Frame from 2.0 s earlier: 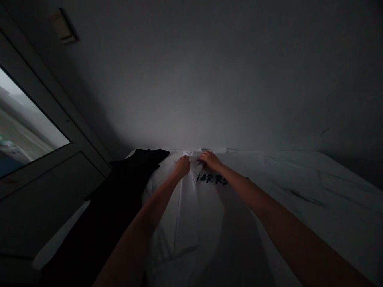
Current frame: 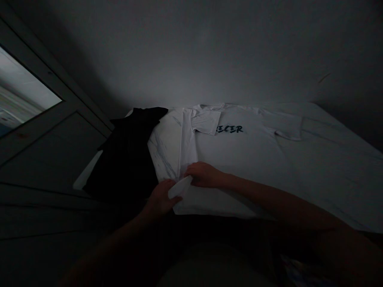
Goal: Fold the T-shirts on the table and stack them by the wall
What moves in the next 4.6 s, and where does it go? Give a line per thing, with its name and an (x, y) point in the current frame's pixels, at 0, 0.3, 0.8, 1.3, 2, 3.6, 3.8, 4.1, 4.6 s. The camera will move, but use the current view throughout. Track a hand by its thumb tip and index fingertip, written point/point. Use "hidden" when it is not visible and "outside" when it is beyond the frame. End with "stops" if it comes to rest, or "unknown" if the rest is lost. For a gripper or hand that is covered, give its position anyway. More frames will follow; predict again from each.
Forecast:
white T-shirt with lettering: (230, 155) (232, 157) (233, 156) (233, 159) (228, 161) (222, 162) (218, 158) (214, 157) (209, 150)
left hand: (179, 198)/(178, 189) (177, 207)/(181, 203) (170, 214)/(180, 207) (172, 210)/(180, 209) unknown
right hand: (191, 183)/(185, 180) (190, 194)/(189, 194) (195, 205)/(192, 206) (197, 226)/(197, 213) (284, 176)/(287, 165) (256, 194)/(248, 185) (261, 197)/(250, 186) (251, 135)/(247, 139) (236, 118)/(237, 112)

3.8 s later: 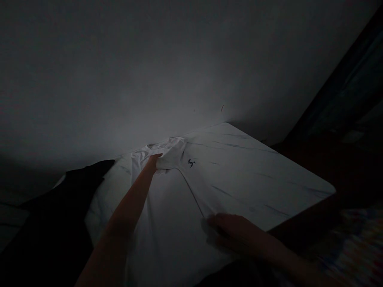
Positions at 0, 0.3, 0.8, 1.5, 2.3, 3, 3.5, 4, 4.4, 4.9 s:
white T-shirt with lettering: (171, 206) (173, 200) (169, 190) (171, 193) (169, 192) (171, 196) (174, 202) (172, 203) (172, 204) (171, 201)
right hand: (218, 234)/(207, 224) (193, 167)/(193, 171) (181, 152)/(180, 146) (180, 148)/(179, 147) (179, 139)/(177, 140) (181, 147)/(180, 142) (168, 170)/(166, 166) (176, 168)/(173, 163) (199, 202)/(193, 189) (248, 251)/(242, 249)

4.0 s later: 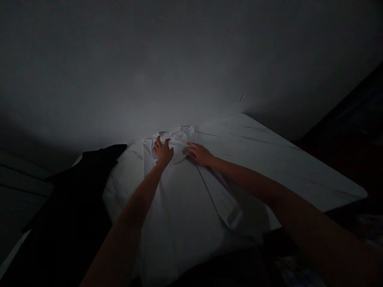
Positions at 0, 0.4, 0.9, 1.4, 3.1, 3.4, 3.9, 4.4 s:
white T-shirt with lettering: (183, 190) (184, 191) (184, 188) (186, 187) (173, 153) (174, 155) (169, 156) (171, 157)
left hand: (172, 150)/(171, 141) (203, 181)/(208, 170) (246, 243)/(249, 236) (246, 265)/(242, 261) unknown
right hand: (188, 156)/(185, 151) (212, 191)/(205, 179) (261, 242)/(256, 239) (264, 251)/(253, 249) (187, 124)/(188, 125) (189, 125)/(191, 127) (178, 130)/(178, 129) (181, 131)/(180, 129)

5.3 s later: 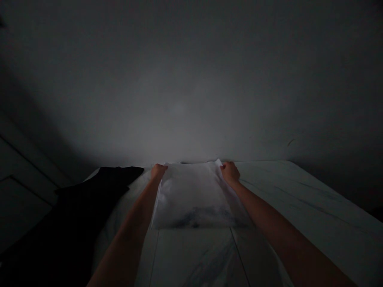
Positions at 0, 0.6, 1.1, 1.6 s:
left hand: (167, 166)/(164, 167) (164, 167)/(160, 166) (173, 176)/(167, 168) (168, 208)/(168, 194)
right hand: (222, 166)/(222, 166) (224, 167)/(224, 165) (210, 171)/(212, 164) (221, 201)/(220, 190)

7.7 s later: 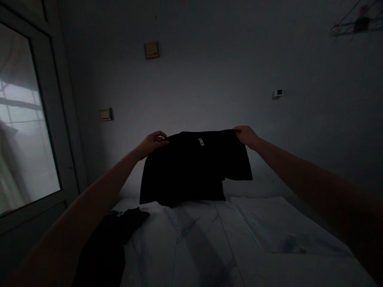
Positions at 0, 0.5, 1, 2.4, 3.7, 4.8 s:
black T-shirt with white neck label: (191, 169) (198, 218) (203, 221) (206, 215) (202, 225) (226, 281)
left hand: (172, 144)/(167, 141) (193, 201)/(193, 197) (200, 208)/(200, 204) (195, 202)/(195, 195) (188, 207)/(187, 199) (115, 166)/(123, 168)
right hand: (232, 135)/(227, 137) (213, 200)/(212, 197) (211, 206)/(210, 205) (213, 194)/(215, 199) (218, 199)/(215, 199) (301, 170)/(302, 176)

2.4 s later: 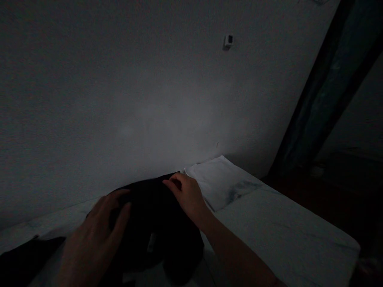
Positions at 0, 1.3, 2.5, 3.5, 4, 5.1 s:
black T-shirt with white neck label: (153, 219) (149, 232) hidden (164, 267) (163, 256) (161, 251)
left hand: (130, 208)/(132, 195) (123, 214)/(121, 202) unknown
right hand: (161, 183)/(165, 187) (170, 185)/(166, 185) unknown

